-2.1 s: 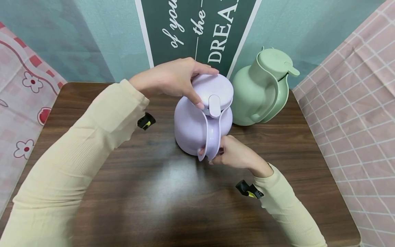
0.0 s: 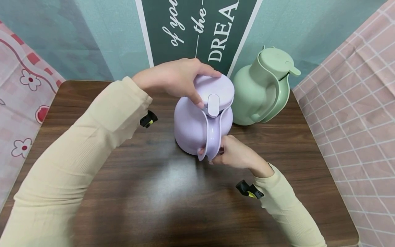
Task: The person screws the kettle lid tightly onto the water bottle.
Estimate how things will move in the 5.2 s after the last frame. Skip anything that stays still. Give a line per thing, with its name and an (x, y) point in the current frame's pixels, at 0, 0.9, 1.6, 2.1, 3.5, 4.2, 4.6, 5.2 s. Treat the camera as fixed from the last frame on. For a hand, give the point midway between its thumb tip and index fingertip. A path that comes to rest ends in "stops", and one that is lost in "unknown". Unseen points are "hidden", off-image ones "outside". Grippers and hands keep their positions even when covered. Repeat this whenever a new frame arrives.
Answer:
left hand: (216, 90) (217, 89) (215, 90) (210, 87) (204, 87) (204, 86) (202, 88) (195, 100)

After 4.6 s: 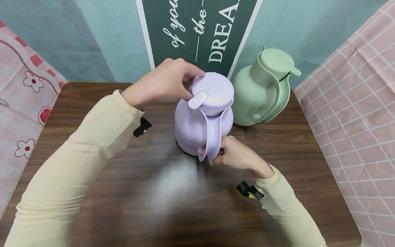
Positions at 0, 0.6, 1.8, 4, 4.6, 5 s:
left hand: (202, 89) (195, 101) (193, 91) (197, 99) stops

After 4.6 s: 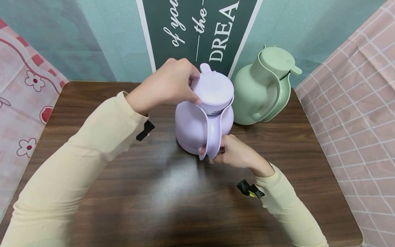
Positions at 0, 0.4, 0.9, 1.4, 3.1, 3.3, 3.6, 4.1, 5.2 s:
left hand: (197, 97) (200, 96) (205, 93) (203, 90) (195, 97) (194, 95) (197, 92) (195, 97) (194, 94)

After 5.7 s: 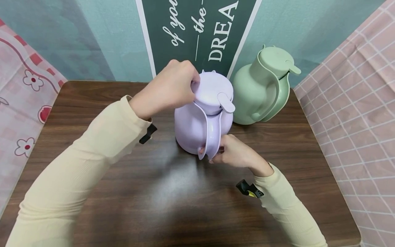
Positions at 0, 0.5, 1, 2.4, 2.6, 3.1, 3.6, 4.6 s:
left hand: (186, 87) (190, 91) (188, 93) (189, 97) (188, 93) (186, 88) unknown

